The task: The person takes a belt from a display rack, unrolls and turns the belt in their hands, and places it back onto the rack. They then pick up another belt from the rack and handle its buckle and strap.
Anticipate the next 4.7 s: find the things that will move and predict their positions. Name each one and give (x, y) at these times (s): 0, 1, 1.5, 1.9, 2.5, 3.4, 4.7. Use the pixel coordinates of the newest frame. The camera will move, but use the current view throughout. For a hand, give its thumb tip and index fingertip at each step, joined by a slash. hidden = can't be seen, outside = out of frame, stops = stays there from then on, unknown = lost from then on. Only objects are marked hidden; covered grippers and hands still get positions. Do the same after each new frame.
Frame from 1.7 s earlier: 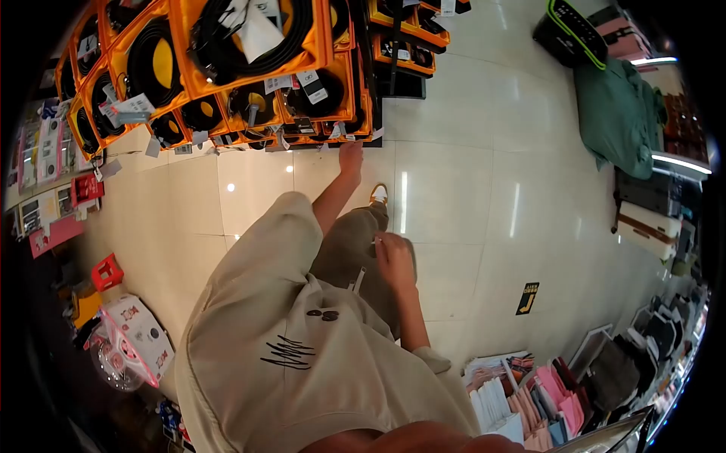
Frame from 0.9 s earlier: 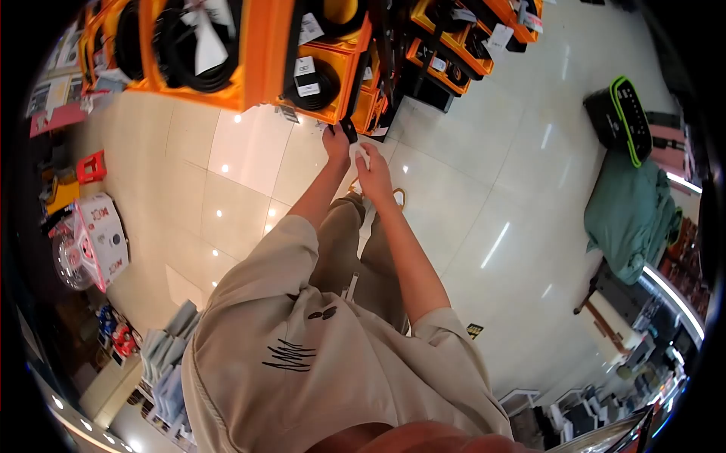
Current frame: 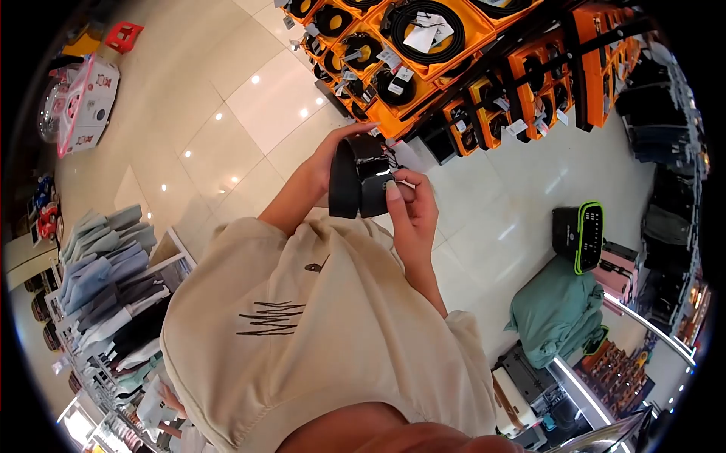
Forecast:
black leather belt with dark buckle: (361, 176) (352, 194) (321, 180) (262, 150) (223, 169) (222, 242) (155, 207)
left hand: (369, 122)/(381, 136) (354, 131)/(365, 144) (307, 121)/(323, 131) (246, 173)/(252, 157) (188, 187)/(191, 174) (218, 220)/(234, 209) (135, 210)/(171, 176)
right hand: (391, 189)/(393, 178) (380, 195)/(396, 166) (319, 219)/(364, 176) (282, 187)/(312, 158) (227, 183)/(247, 180) (242, 250)/(275, 243) (257, 209)/(240, 207)

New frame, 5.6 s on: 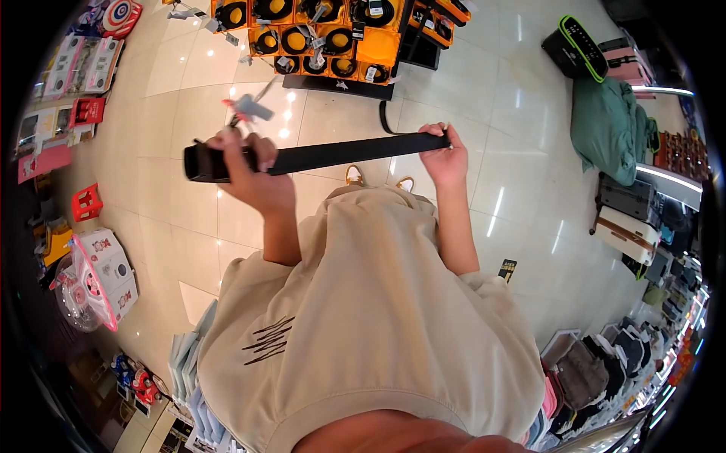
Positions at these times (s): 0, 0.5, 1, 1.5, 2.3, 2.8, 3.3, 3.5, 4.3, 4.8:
black leather belt with dark buckle: (329, 154) (350, 180) (417, 161) (425, 152) (433, 160) (437, 158) (440, 170) (445, 173) (443, 183) (447, 185)
left hand: (227, 135)/(227, 146) (186, 134)/(197, 125) (423, 185)/(400, 163) (349, 189)/(335, 163) (390, 182)/(382, 159) (373, 176)/(363, 152) (381, 194)/(359, 171) (380, 196)/(368, 179) (382, 204)/(374, 180) (385, 203)/(385, 187)
right hand: (449, 126)/(446, 128) (489, 141)/(488, 155) (468, 115)/(463, 148) (513, 126)/(506, 150) (472, 120)/(468, 149) (513, 130)/(501, 159) (534, 136)/(521, 162) (545, 132)/(531, 159) (552, 136)/(536, 162) (551, 146)/(524, 172)

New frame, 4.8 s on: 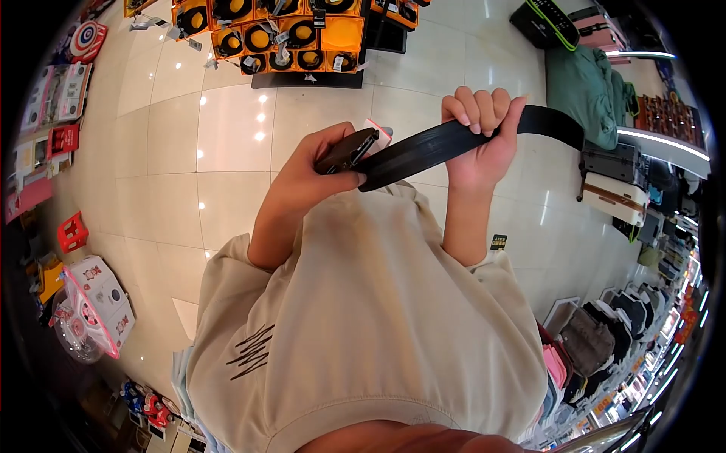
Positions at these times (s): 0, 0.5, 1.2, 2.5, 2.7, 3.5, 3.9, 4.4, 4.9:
black leather belt with dark buckle: (420, 151) (413, 157) hidden hidden (291, 158) (394, 134) (410, 134) (351, 148) (393, 143)
right hand: (526, 99)/(501, 128) (499, 104)/(468, 136) (293, 296)/(245, 195) (430, 11)/outside (463, 35)/(446, 25) (518, 69)/(481, 108) (543, 76)/(488, 108) (372, 131)/(379, 107) (412, 123)/(407, 87)

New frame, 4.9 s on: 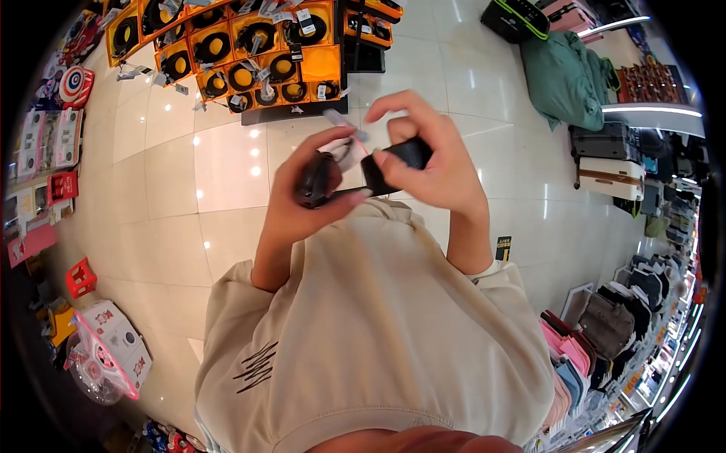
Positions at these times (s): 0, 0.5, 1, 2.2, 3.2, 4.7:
black leather belt with dark buckle: (374, 172) (350, 138) (338, 133) (366, 142) (342, 151) (354, 176)
left hand: (356, 198)/(350, 137) (329, 169)/(317, 145) (340, 159)/(349, 143) (360, 179)/(357, 161) (331, 155)/(324, 158) (356, 196)/(345, 153)
right hand: (388, 151)/(378, 119) (352, 164)/(370, 117) (351, 154)/(363, 136) (362, 163)/(374, 147) (351, 173)/(346, 123) (360, 195)/(369, 155)

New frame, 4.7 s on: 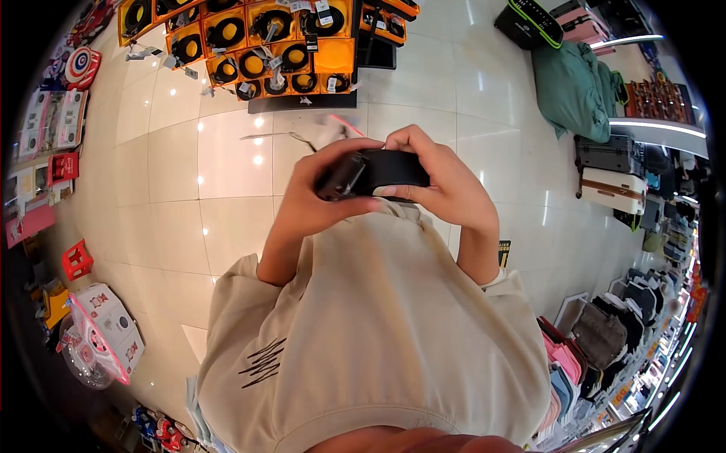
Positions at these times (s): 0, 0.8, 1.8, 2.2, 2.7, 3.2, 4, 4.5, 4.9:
black leather belt with dark buckle: (377, 172) (382, 167) (371, 170) (378, 168) (359, 149) (373, 171) (370, 156) (366, 145) (379, 136)
left hand: (377, 193)/(368, 148) (382, 192)/(387, 147) (376, 185)/(359, 162) (365, 188)/(349, 167) (339, 158)/(330, 137) (386, 190)/(375, 157) (365, 165)/(349, 139) (356, 155)/(342, 129) (361, 149)/(354, 130)
right hand: (382, 192)/(393, 153) (391, 190)/(396, 144) (380, 140)/(401, 139) (410, 124)/(440, 127) (370, 168)/(381, 134) (402, 168)/(403, 158) (397, 158)/(394, 145) (367, 192)/(388, 153) (382, 166)/(395, 136)

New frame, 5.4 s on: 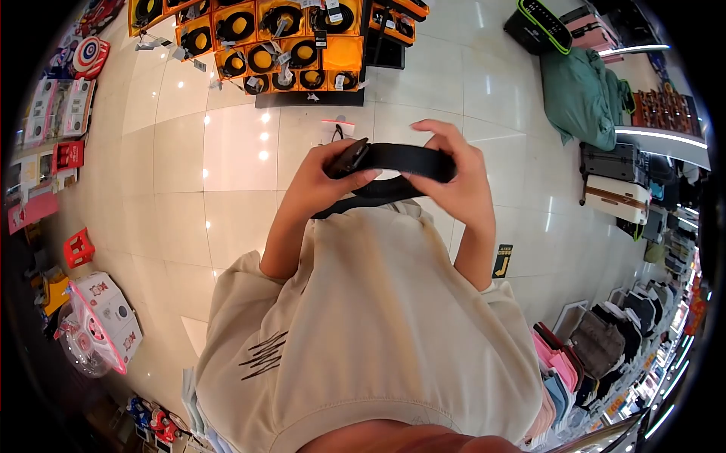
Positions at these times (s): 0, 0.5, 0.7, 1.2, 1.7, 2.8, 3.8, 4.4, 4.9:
black leather belt with dark buckle: (391, 164) (406, 166) (407, 168) (407, 167) (404, 161) (388, 202) (402, 181) (405, 161) (390, 138)
left hand: (374, 174)/(367, 158) (371, 182)/(370, 171) (378, 190)/(372, 182) (391, 187)/(387, 175) (379, 175)/(376, 148) (378, 254)/(395, 153) (400, 220)/(405, 140) (389, 179)/(370, 141) (369, 154)/(357, 132)
right hand: (414, 174)/(417, 133) (467, 143)/(488, 115) (469, 141)/(495, 111) (466, 133)/(492, 110) (450, 141)/(461, 122) (420, 213)/(398, 177) (413, 180)/(396, 157) (452, 170)/(435, 125) (427, 138)/(420, 100)

